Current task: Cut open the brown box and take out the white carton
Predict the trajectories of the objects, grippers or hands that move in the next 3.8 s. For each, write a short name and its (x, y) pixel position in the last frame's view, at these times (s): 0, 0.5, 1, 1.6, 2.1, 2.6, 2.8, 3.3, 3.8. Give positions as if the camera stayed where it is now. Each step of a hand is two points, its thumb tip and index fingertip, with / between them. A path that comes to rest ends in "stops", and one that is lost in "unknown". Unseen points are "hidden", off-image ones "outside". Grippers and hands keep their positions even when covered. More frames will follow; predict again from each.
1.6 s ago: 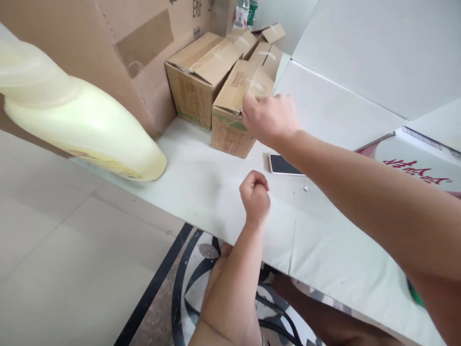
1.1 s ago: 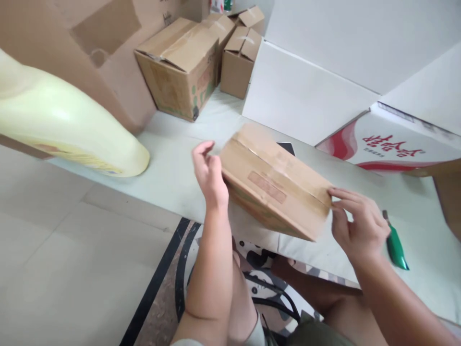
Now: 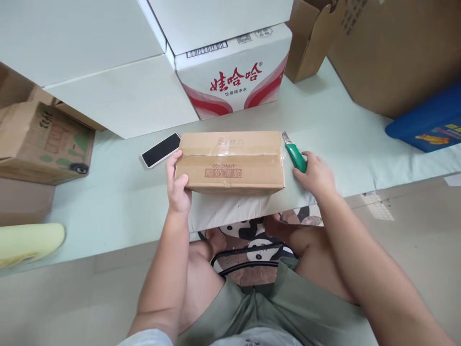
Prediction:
small brown cardboard box: (232, 161) (243, 168) (240, 170) (250, 176) stops
green utility knife: (295, 155) (320, 130) (298, 152) (315, 158) (312, 158) (312, 167) (311, 169) (318, 165) (321, 164)
left hand: (186, 179)/(178, 154) (196, 185)/(190, 159) (198, 189)/(193, 161) (213, 202)/(206, 173) (211, 202)/(203, 172) stops
right hand: (295, 169)/(300, 154) (328, 148)/(336, 136) (333, 154)/(346, 153) (369, 154)/(361, 144) (352, 156)/(359, 157) (356, 157)/(342, 155) (355, 159)/(339, 158) (379, 157)/(360, 164) (387, 167)/(366, 166)

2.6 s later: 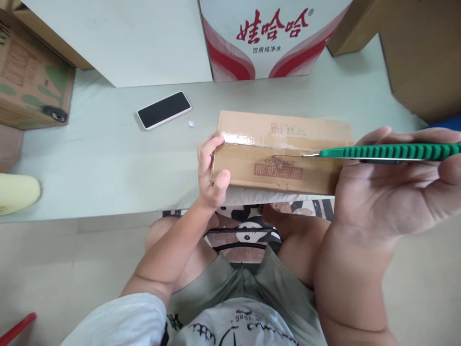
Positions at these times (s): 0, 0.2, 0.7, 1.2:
right hand: (447, 149)/(441, 142) (454, 150)/(443, 143) (458, 155)/outside (458, 169)/outside

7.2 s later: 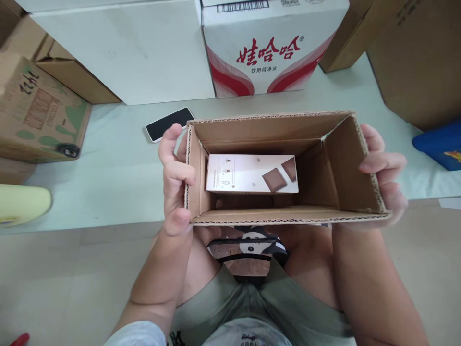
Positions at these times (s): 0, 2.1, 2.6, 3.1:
small brown cardboard box: (277, 171) (248, 176) (272, 172) (272, 172)
white Super Meal carton: (252, 174) hidden hidden outside
left hand: (250, 215)/(244, 169) (231, 226)/(214, 176) unknown

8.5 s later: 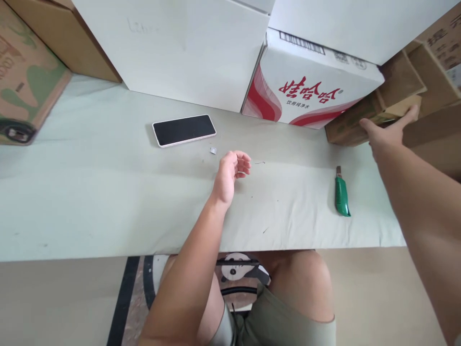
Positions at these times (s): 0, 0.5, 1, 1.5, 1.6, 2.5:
left hand: (235, 150)/(247, 164) (236, 148)/(248, 171) (229, 148)/(244, 169) (224, 161)/(212, 174) (200, 154)/(192, 169) (61, 168)/(68, 198)

